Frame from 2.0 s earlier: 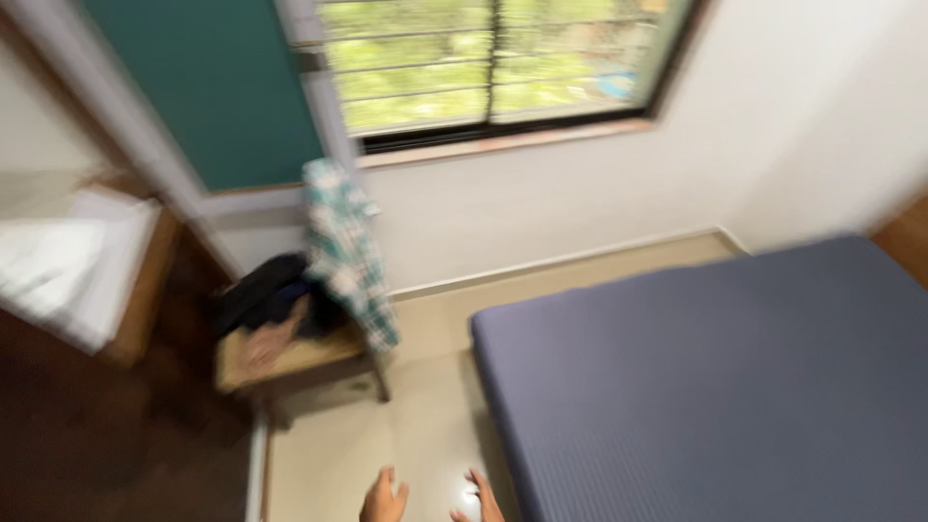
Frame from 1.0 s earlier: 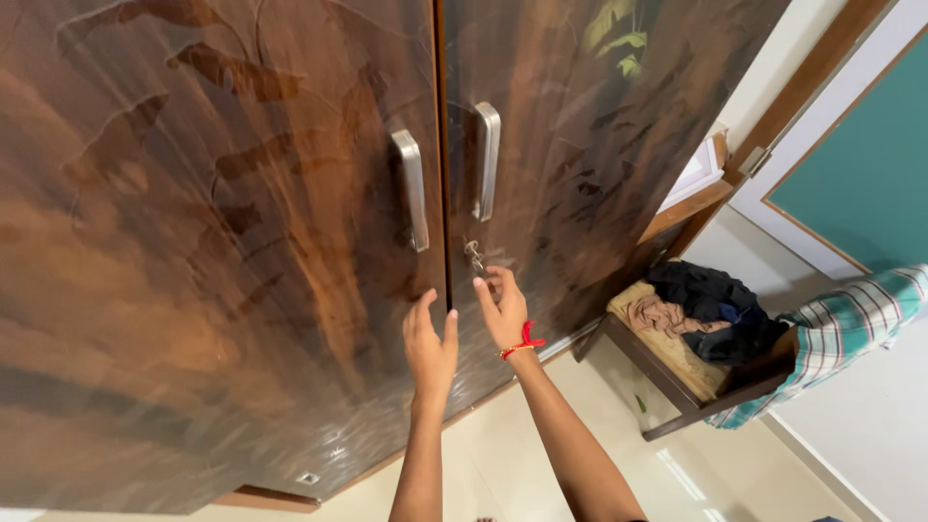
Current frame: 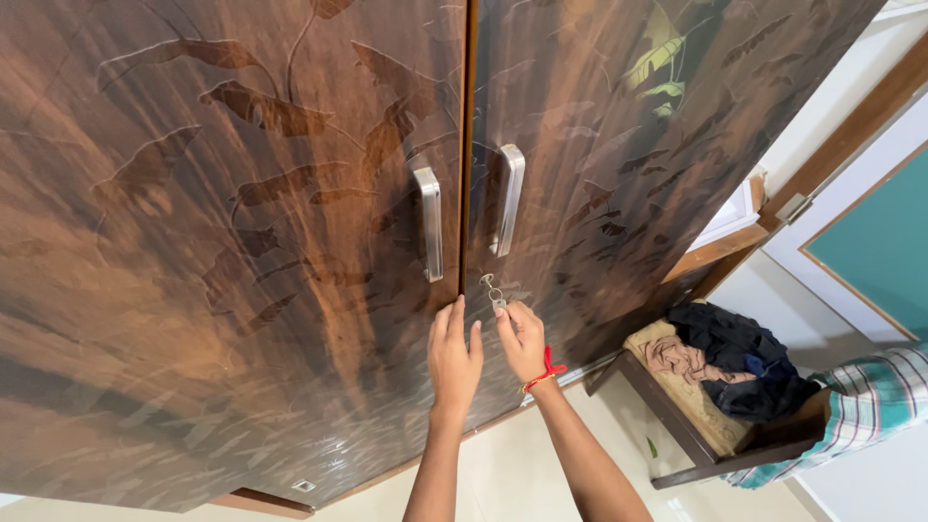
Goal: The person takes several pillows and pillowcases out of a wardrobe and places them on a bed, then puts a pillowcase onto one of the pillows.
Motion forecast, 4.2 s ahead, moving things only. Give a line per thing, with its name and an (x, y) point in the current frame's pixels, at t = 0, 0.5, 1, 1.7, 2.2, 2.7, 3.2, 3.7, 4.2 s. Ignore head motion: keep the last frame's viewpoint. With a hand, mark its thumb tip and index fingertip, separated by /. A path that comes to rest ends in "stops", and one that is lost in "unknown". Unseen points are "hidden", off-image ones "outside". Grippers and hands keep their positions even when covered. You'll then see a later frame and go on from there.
wooden wardrobe door with lock: (616, 167) (616, 167) (595, 125) (650, 151) (833, 212) (685, 281) stops
wooden wardrobe door without lock: (239, 246) (239, 246) (239, 246) (239, 246) (212, 224) (217, 195) (219, 237) (102, 413) outside
left hand: (476, 324)/(460, 298) (416, 277)/(389, 254) (414, 269)/(391, 245) (526, 324)/(526, 316) (468, 323)/(459, 303) (468, 307)/(460, 294) (492, 376)/(483, 363) outside outside/(406, 510)
right hand: (499, 310)/(505, 321) (476, 245)/(477, 215) (496, 256)/(489, 244) (548, 420)/(547, 411) (545, 428)/(547, 411) (543, 408)/(545, 388) (532, 380)/(530, 370) (475, 404)/(469, 391) (443, 376)/(444, 356)

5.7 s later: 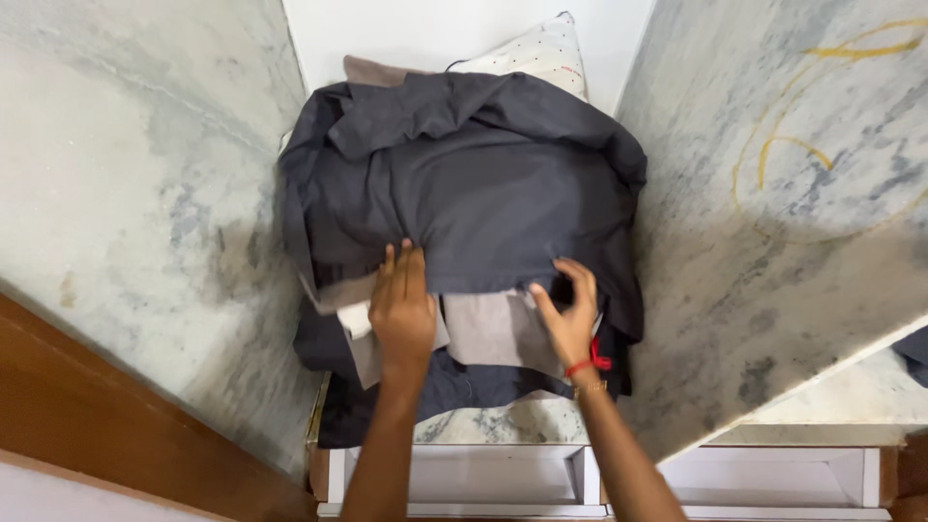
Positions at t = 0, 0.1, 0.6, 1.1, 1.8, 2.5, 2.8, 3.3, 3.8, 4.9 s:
white dotted pillow with dark grey pillowcase: (464, 188) (460, 204) (463, 261) (475, 329) (482, 455) outside outside outside hidden hidden
left hand: (413, 278)/(414, 250) (415, 311)/(417, 276) (446, 429)/(434, 416) (431, 416)/(429, 393) outside/(439, 510) outside outside outside outside outside
right hand: (536, 289)/(556, 264) (568, 293)/(560, 282) (555, 259)/(527, 261) (551, 380)/(530, 365) (576, 431)/(545, 422) outside outside outside unknown

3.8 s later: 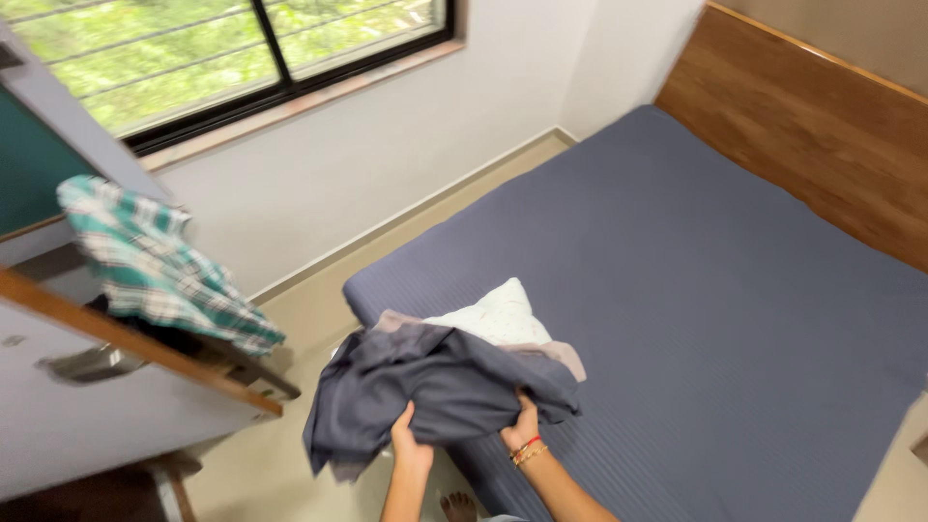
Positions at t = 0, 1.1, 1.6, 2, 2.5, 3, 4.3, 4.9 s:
white dotted pillow with dark grey pillowcase: (442, 374) (445, 288) stops
left hand: (410, 400)/(417, 387) outside outside unknown
right hand: (515, 381)/(500, 374) (281, 506)/(284, 504) outside outside unknown

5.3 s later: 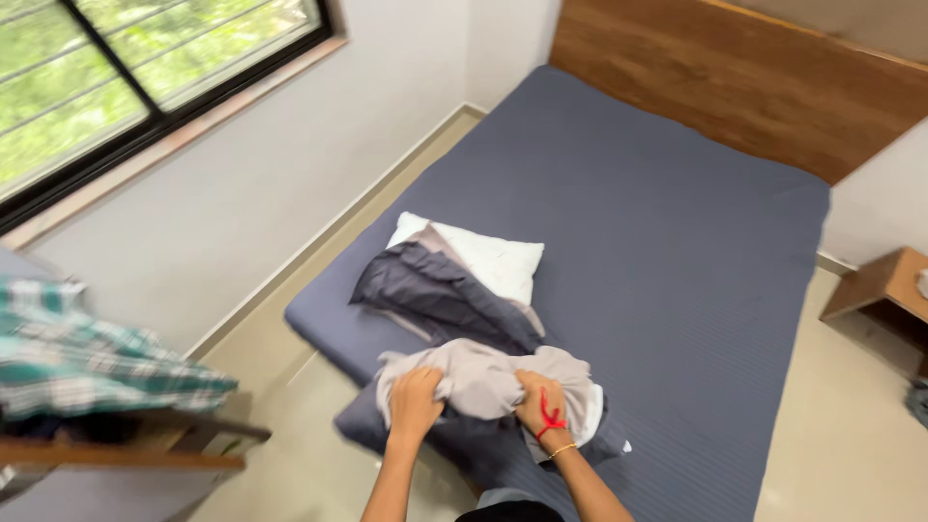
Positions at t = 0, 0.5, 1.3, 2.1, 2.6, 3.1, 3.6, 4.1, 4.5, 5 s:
pillow with taupe pillowcase: (478, 391) (578, 284) stops
left hand: (439, 395)/(440, 378) (521, 279)/(534, 258) outside unknown
right hand: (514, 394)/(515, 376) (562, 317)/(587, 298) outside outside unknown

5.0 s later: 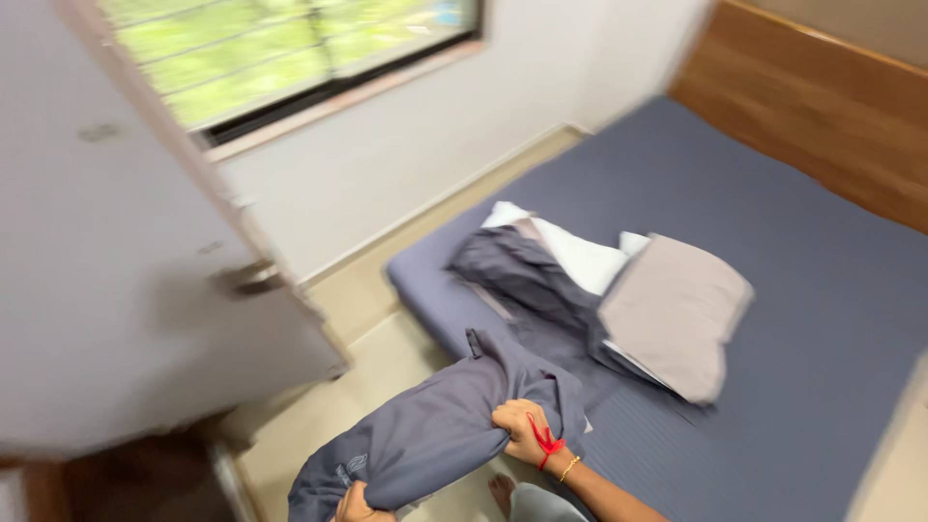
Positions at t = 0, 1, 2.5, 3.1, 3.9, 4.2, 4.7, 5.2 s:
dark grey pillow with logo: (435, 435) (658, 196) hidden hidden hidden hidden hidden hidden
left hand: (380, 487)/(363, 471) (595, 219)/(596, 194) outside outside outside outside outside outside
right hand: (493, 435)/(504, 427) (690, 259)/(704, 244) outside outside outside outside outside outside

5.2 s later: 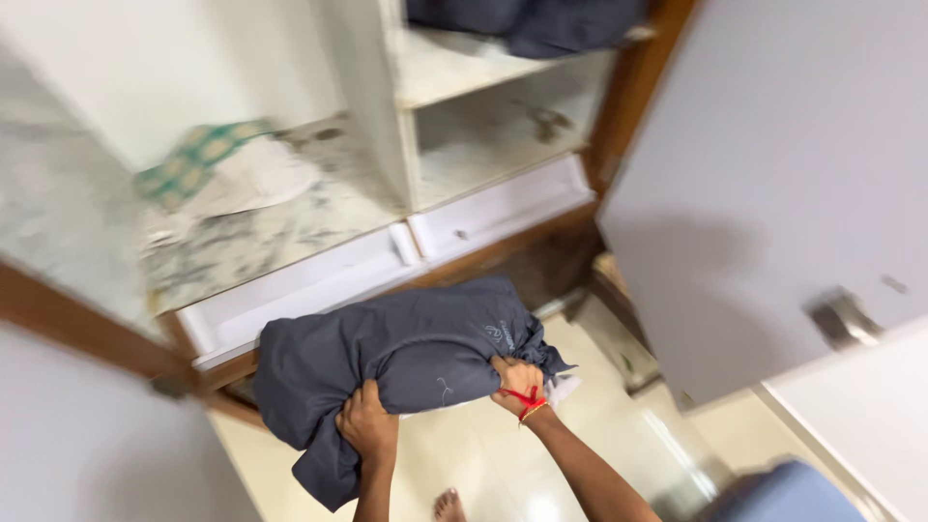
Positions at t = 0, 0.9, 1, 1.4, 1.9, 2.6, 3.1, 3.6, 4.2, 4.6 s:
wooden wardrobe door with lock: (776, 203) (776, 203) (776, 203) (776, 203) (776, 203) (690, 283) (736, 205) (716, 165) (520, 191) (520, 191)
wooden wardrobe door without lock: (102, 435) hidden hidden hidden hidden outside outside (146, 374) (203, 359) (203, 359)
dark grey pillow with logo: (406, 362) outside outside outside outside hidden hidden hidden hidden hidden
left hand: (383, 388)/(376, 384) outside outside outside (671, 485)/(654, 458) outside outside outside/(415, 508) (484, 476)/(470, 454) (444, 396)/(404, 378)
right hand: (500, 386)/(494, 363) outside outside outside outside/(748, 515) (677, 420)/(725, 414) (676, 399)/(708, 387) (599, 420)/(612, 385) (567, 405)/(558, 380) (498, 384)/(493, 342)

